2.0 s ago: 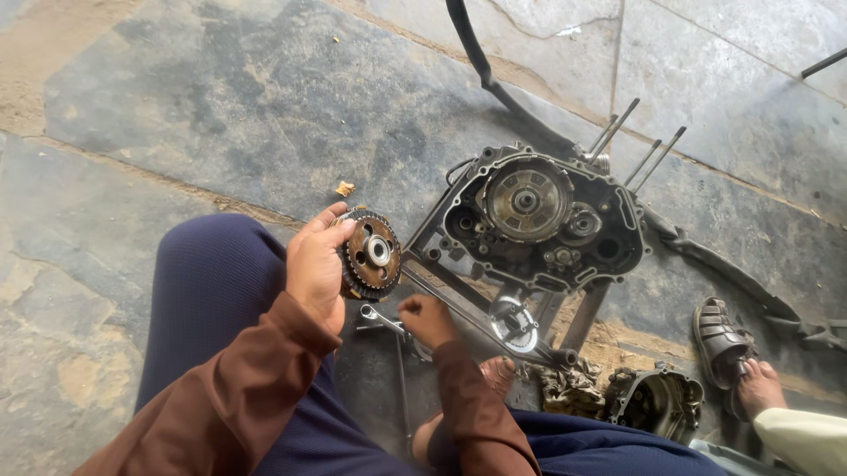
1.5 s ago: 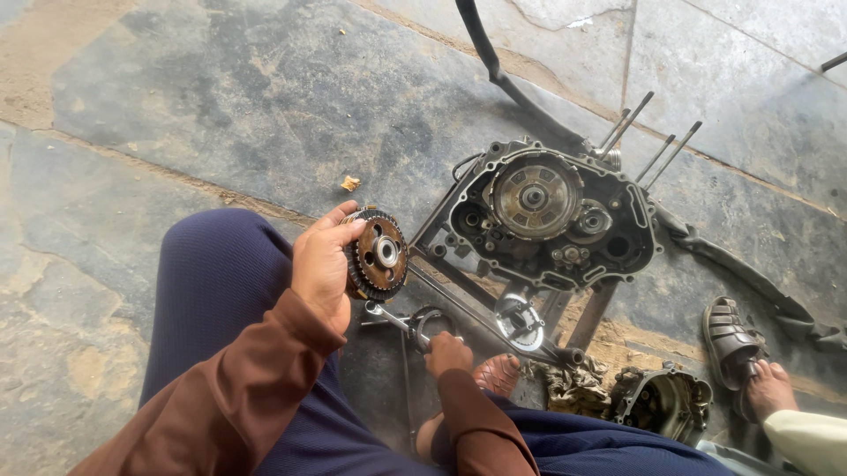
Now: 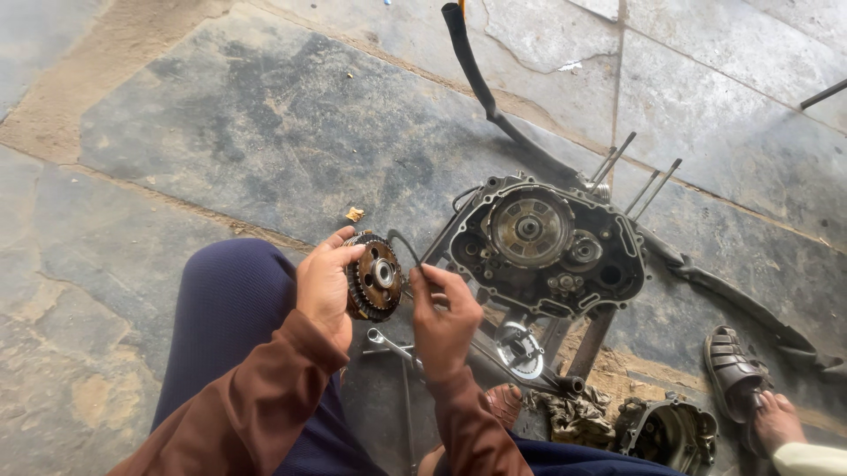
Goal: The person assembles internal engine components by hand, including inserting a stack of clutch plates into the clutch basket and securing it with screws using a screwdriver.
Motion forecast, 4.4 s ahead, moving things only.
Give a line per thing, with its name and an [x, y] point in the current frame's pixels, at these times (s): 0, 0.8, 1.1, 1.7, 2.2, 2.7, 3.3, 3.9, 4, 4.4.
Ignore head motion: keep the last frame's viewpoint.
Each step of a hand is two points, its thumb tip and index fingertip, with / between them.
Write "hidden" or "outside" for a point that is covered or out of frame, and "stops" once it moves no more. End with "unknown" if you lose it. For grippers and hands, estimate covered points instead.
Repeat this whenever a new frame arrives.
toothed steel clutch ring: [402, 266] [380, 275] [383, 277] [386, 278] [385, 278] [381, 276] [377, 274] [372, 275] stops
dark clutch friction ring: hidden hidden hidden hidden hidden [433, 359] [430, 361] [416, 321] [414, 299] [376, 274]
left hand: [355, 247]/[357, 228] [333, 241]/[354, 227] [338, 242]/[359, 228] [343, 244]/[366, 229] [343, 245]/[366, 231] [351, 240]/[361, 226] [350, 240]/[356, 225] [346, 242]/[353, 225] [347, 241]/[354, 225] [335, 235]/[351, 229]
right hand: [414, 274]/[419, 267] [361, 329]/[417, 245] [367, 325]/[426, 242] [371, 333]/[435, 241] [371, 333]/[431, 239] [428, 302]/[442, 262] [407, 400]/[406, 383] [409, 329]/[418, 317] [411, 308]/[420, 293] [384, 301]/[387, 290]

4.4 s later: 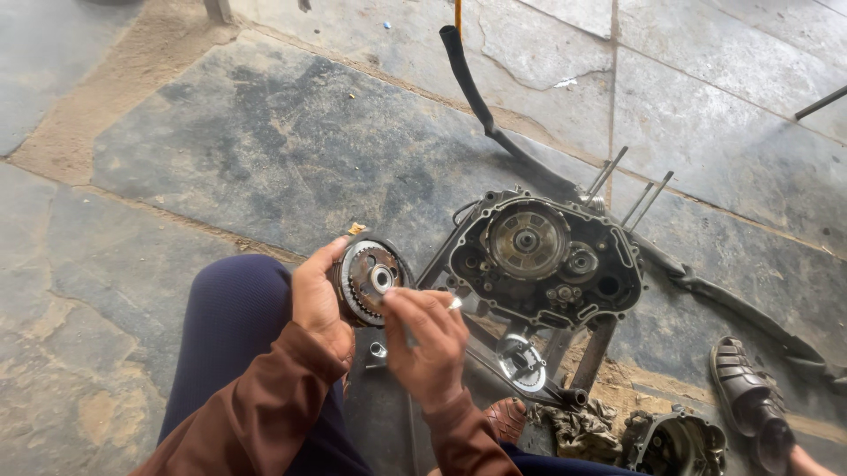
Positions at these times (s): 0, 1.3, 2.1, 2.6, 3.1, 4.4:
clutch hub with stacked plates: [375, 280] [397, 286] [414, 299] [380, 295] [374, 301] [395, 329]
dark clutch friction ring: [377, 280] [403, 286] [424, 299] [391, 296] [384, 303] [401, 331]
left hand: [338, 244]/[353, 239] [341, 244]/[386, 246] [443, 361]/[400, 224] [388, 322]/[389, 243] [368, 309]/[377, 241] [375, 298]/[412, 273]
right hand: [385, 306]/[387, 295] [388, 324]/[422, 258] [445, 340]/[407, 268] [384, 355]/[403, 266] [349, 352]/[405, 270] [515, 379]/[518, 376]

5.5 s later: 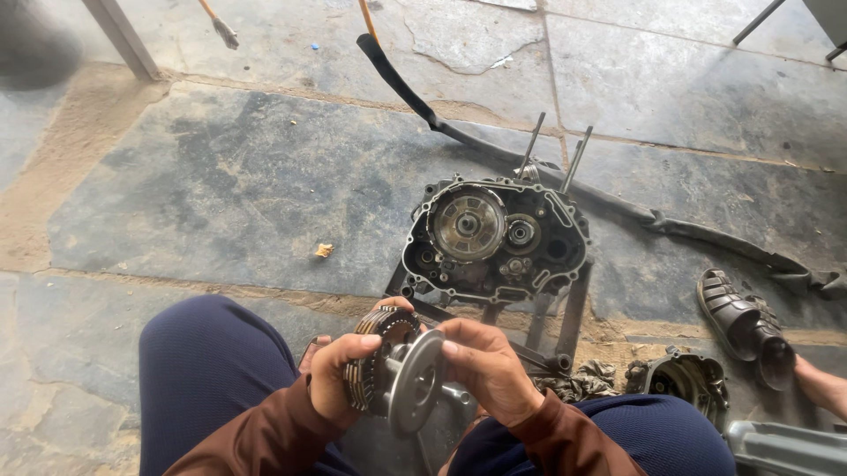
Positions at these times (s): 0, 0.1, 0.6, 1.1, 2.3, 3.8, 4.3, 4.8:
clutch hub with stacked plates: [380, 357] [380, 359] [387, 368] [389, 377] [394, 365] stops
silver clutch pressure plate: [416, 382] [416, 381] [420, 388] [411, 381] [410, 366] [417, 363] stops
left hand: [369, 337]/[404, 307] [374, 337]/[408, 308] [391, 342]/[422, 329] [395, 347]/[430, 333] [406, 347]/[418, 317] [408, 355]/[421, 314] stops
right hand: [447, 346]/[431, 342] [446, 345]/[430, 339] [443, 361]/[426, 359] [418, 369]/[416, 337] [400, 423]/[413, 324] [407, 417]/[420, 324] stops

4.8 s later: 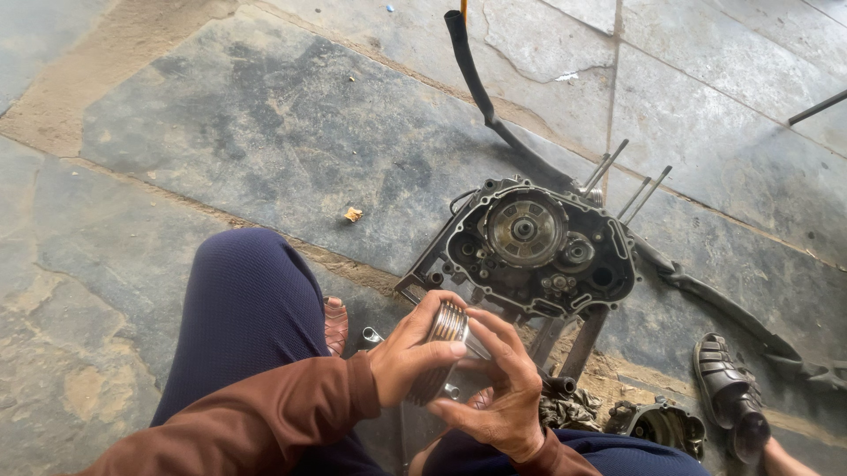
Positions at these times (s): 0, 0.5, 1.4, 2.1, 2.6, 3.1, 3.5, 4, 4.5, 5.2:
clutch hub with stacked plates: [435, 352] [433, 349] [427, 343] [422, 345] [424, 359] [427, 355] [421, 351] [420, 347] [427, 337] [458, 336]
silver clutch pressure plate: [453, 356] [450, 352] [465, 362] [458, 366] [443, 363] [442, 359] [435, 356] [433, 350] [430, 336] [458, 336]
left hand: [453, 348]/[466, 306] [447, 340]/[461, 304] [441, 323]/[459, 299] [436, 315]/[451, 312] [447, 330]/[462, 324] [446, 330]/[462, 319] [442, 323]/[457, 311] [427, 300]/[449, 306] [413, 288]/[433, 305] [448, 308]/[455, 312]
right hand: [433, 404]/[469, 318] [431, 402]/[462, 313] [453, 407]/[484, 311] [448, 405]/[463, 359] [433, 404]/[440, 367] [425, 410]/[461, 320] [417, 404]/[457, 319] [418, 398]/[451, 318] [445, 345]/[438, 318] [489, 350]/[474, 316]

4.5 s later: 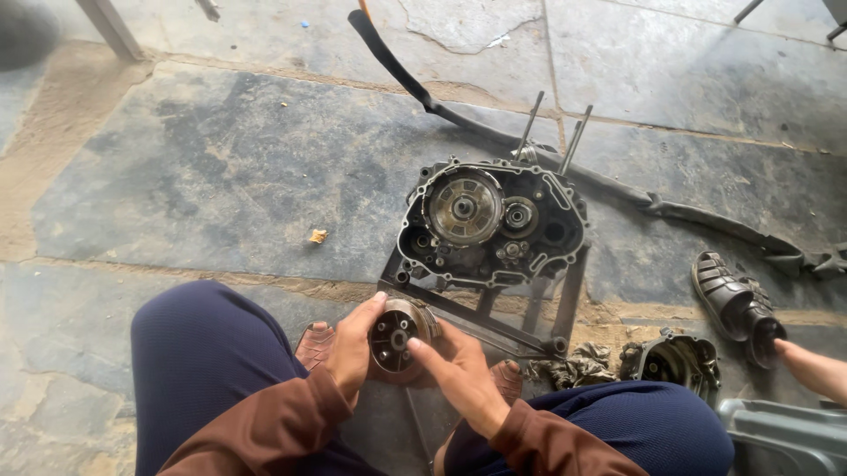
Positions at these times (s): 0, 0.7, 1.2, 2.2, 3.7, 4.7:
clutch hub with stacked plates: [398, 340] [421, 332] [440, 349] [439, 330] [424, 370] [416, 371]
silver clutch pressure plate: [401, 338] [421, 332] [441, 334] [439, 330] [439, 373] [430, 376]
left hand: [373, 297]/[402, 306] [400, 309]/[414, 309] [430, 369]/[428, 317] [413, 326]/[423, 330] [436, 443]/[441, 333] [440, 447]/[444, 321]
right hand: [410, 344]/[404, 319] [452, 338]/[435, 308] [463, 365]/[450, 318] [479, 317]/[457, 318] [448, 343]/[410, 330] [449, 334]/[416, 312]

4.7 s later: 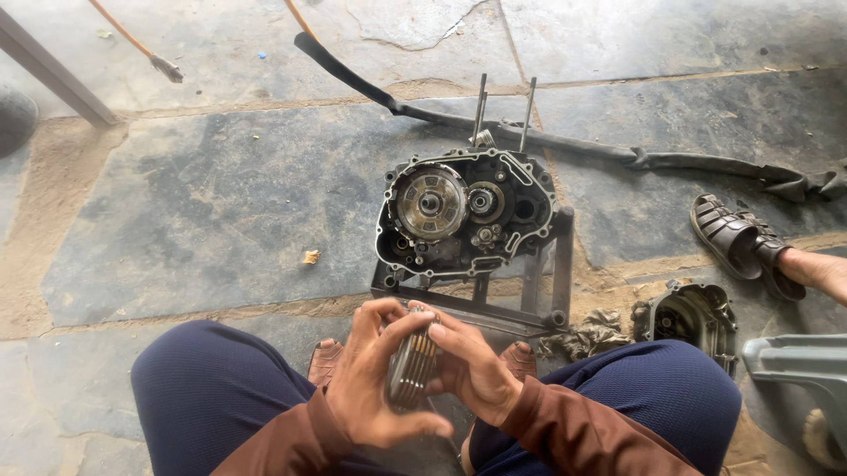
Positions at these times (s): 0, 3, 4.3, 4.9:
clutch hub with stacked plates: [412, 366] hidden [422, 345] [358, 357]
silver clutch pressure plate: [426, 369] hidden [424, 344] [364, 356]
small steel bolt: hidden outside outside [430, 360]
left hand: [445, 436]/[428, 313] [418, 326]/[429, 278] [413, 356]/[430, 286] [344, 380]/[367, 287]
right hand: [437, 325]/[407, 307] outside outside [443, 374]/[436, 358]

